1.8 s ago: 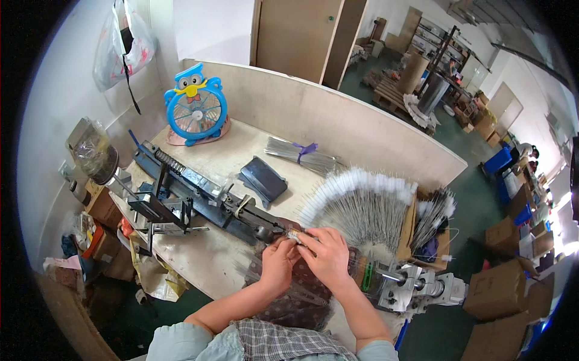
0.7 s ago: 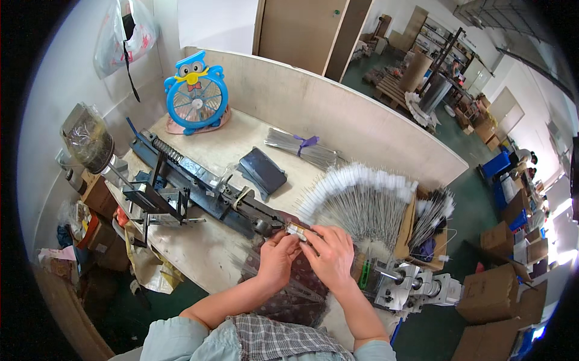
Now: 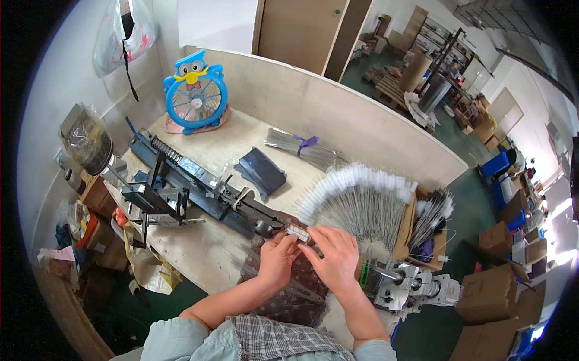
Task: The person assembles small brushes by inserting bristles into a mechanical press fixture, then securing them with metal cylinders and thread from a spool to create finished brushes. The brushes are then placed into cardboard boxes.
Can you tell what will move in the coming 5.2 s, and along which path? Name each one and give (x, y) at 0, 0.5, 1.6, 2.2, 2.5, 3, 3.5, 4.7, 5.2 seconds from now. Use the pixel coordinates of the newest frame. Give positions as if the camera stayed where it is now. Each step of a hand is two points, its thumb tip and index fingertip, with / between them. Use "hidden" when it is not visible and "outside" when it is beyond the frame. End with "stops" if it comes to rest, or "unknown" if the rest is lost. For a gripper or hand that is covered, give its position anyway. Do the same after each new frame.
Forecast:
yellow brass bristle clip: (299, 233) (293, 241) (295, 239) (295, 239) (295, 239) (295, 239) (295, 239) (288, 240) (296, 249)
white-wrapped clamp lever: (263, 229) (263, 229) (263, 229) (229, 231) (252, 244) (252, 244) (252, 244) (267, 247) (271, 249)
white-bristled wire brush: (299, 234) (317, 240) (317, 240) (317, 240) (317, 240) (335, 235) hidden hidden hidden
left hand: (293, 236)/(296, 234) (271, 232)/(288, 233) (199, 245)/(205, 244) (237, 233)/(263, 252) (327, 285)/(332, 280) (347, 249)/(348, 246) (272, 247)/(282, 264) (279, 256)/(269, 247) (182, 221)/(191, 226)
right hand: (307, 245)/(313, 232) (319, 254)/(321, 248) (328, 298)/(329, 294) (344, 296)/(341, 291) (412, 270)/(412, 260) (365, 254)/(364, 248) (320, 246)/(320, 242) (289, 247)/(292, 236) (293, 253)/(299, 245)

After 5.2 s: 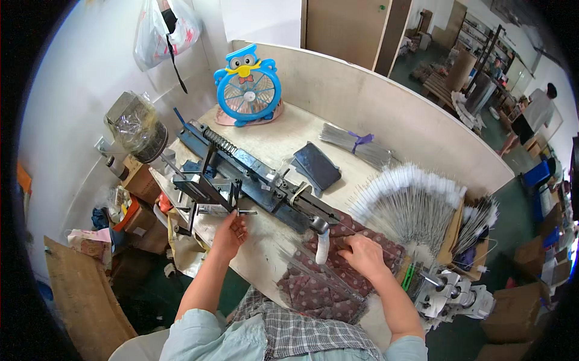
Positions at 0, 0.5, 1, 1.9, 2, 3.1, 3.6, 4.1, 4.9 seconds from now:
yellow brass bristle clip: (346, 247) (367, 241) (371, 248) (351, 229) stops
white-bristled wire brush: hidden (319, 238) (359, 240) (345, 229) stops
left hand: (233, 212)/(241, 218) (318, 244)/(320, 248) (360, 244)/(362, 248) (342, 233)/(347, 239) (340, 233)/(346, 241) (345, 235)/(348, 235) stops
right hand: (342, 251)/(348, 243) (374, 247)/(375, 234) (381, 254)/(382, 244) (358, 233)/(357, 228) (357, 234)/(356, 230) (356, 244)/(357, 234) (357, 246)/(362, 232) (353, 243)/(355, 230) (356, 243)/(360, 232)

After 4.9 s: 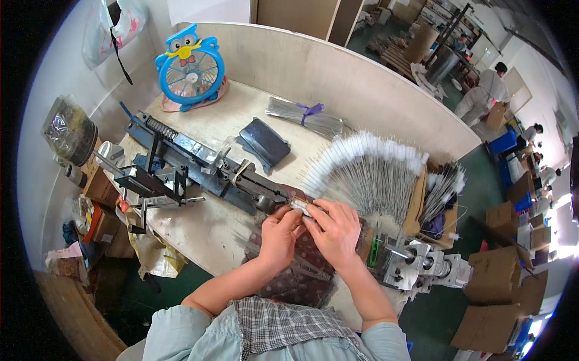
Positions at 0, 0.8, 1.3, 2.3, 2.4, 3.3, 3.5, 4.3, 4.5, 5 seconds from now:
yellow brass bristle clip: (300, 206) (297, 219) stops
white-wrapped clamp lever: (280, 226) (280, 226) (280, 226) (242, 211) (241, 208) (241, 208) (241, 208) (259, 217) (289, 233) (280, 226)
white-bristled wire brush: (299, 206) (305, 215) (305, 215) (305, 215) (305, 215) (300, 212) (305, 180) hidden hidden hidden
left hand: (296, 210)/(298, 210) (283, 220)/(294, 216) (131, 217)/(139, 221) (237, 207)/(261, 230) (239, 212)/(263, 234) (339, 223)/(341, 219) (338, 208)/(342, 200) (252, 210)/(266, 218) (283, 221)/(274, 232) (292, 227)/(291, 232)
right hand: (309, 220)/(312, 207) (329, 247)/(332, 240) (327, 266)/(327, 264) (322, 273)/(323, 264) (322, 273)/(323, 264) (387, 232)/(391, 226) (373, 235)/(374, 232) (294, 206)/(296, 204) (292, 207)/(294, 205) (308, 235)/(309, 227)

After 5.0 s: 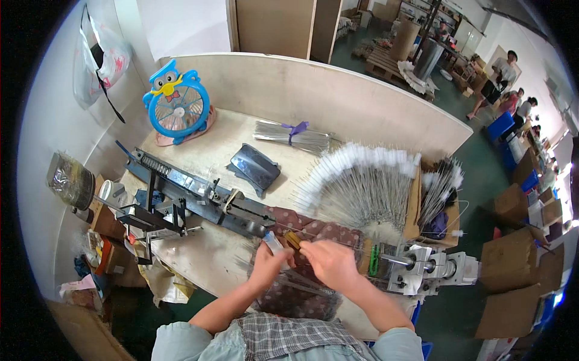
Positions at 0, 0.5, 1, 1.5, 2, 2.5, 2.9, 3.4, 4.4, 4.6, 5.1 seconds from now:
yellow brass bristle clip: (293, 240) (303, 250) (304, 258) (334, 243) (305, 218) (297, 230) stops
white-bristled wire brush: hidden hidden (191, 231) (312, 235) (293, 226) (284, 227) (288, 227) (285, 228) (287, 228) (287, 229) (290, 233)
left hand: (288, 247)/(289, 251) (216, 235)/(221, 238) (196, 237)/(201, 240) (309, 239)/(316, 243) (289, 230)/(296, 235) (279, 226)/(300, 232) (280, 228)/(293, 228) (290, 233)/(291, 232) (291, 231)/(294, 231) (289, 230)/(292, 234) (284, 230)/(292, 230)
right hand: (304, 253)/(303, 245) (299, 256)/(306, 249) (312, 260)/(312, 250) (339, 244)/(340, 235) (310, 225)/(313, 217) (302, 232)/(306, 224) (298, 236)/(300, 222) (301, 240)/(298, 227) (305, 239)/(304, 227) (301, 237)/(302, 225) (316, 244)/(317, 236)

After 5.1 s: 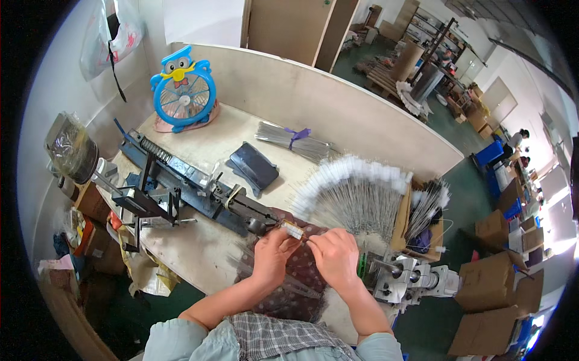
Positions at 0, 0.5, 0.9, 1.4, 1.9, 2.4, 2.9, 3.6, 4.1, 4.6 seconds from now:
yellow brass bristle clip: (292, 229) (287, 234) (287, 234) (287, 234) (287, 234) (287, 234) (287, 234) (287, 234) (287, 234) (285, 241)
white-wrapped clamp lever: (284, 242) (284, 242) (284, 242) (284, 242) (291, 250) (241, 229) (241, 229) (263, 241) (271, 249) (268, 247)
white-bristled wire brush: (293, 231) (305, 230) (305, 230) (305, 230) (305, 230) (305, 230) (308, 210) hidden hidden hidden
left hand: (280, 230)/(289, 231) (271, 245)/(275, 236) (130, 232)/(137, 232) (156, 241)/(163, 238) (283, 247)/(291, 256) (322, 278)/(327, 272) (325, 233)/(327, 229) (258, 228)/(268, 246) (274, 239)/(278, 246) (215, 229)/(218, 232)
right hand: (311, 245)/(314, 238) (328, 258)/(329, 250) (320, 287)/(320, 284) (331, 284)/(332, 282) (339, 292)/(337, 288) (411, 261)/(409, 255) (356, 257)/(358, 252) (278, 225)/(281, 223) (303, 245)/(303, 237) (290, 248)/(291, 243)

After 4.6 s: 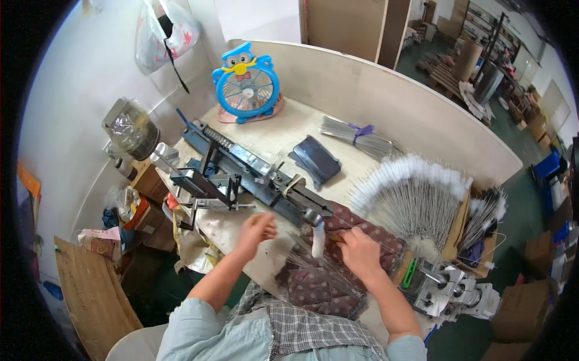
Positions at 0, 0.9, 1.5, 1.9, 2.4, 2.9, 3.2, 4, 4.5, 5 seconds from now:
yellow brass bristle clip: (337, 236) (377, 236) (371, 235) (376, 238) (347, 212) (348, 225) (345, 224) stops
tuft of white bristles: hidden (243, 209) (310, 227) (366, 238) (340, 219) (342, 220) stops
left hand: (268, 217)/(272, 220) (244, 210)/(253, 217) (276, 227)/(278, 231) (362, 240)/(366, 243) (337, 223)/(341, 228) (333, 221)/(345, 233) (322, 214)/(343, 221) (339, 225)/(344, 223) (335, 224)/(342, 223) (341, 227)/(340, 223)
right hand: (340, 243)/(342, 239) (382, 243)/(382, 233) (379, 242)/(379, 232) (378, 242)/(377, 234) (356, 220)/(358, 215) (352, 225)/(351, 222) (341, 230)/(348, 216) (353, 236)/(354, 223) stops

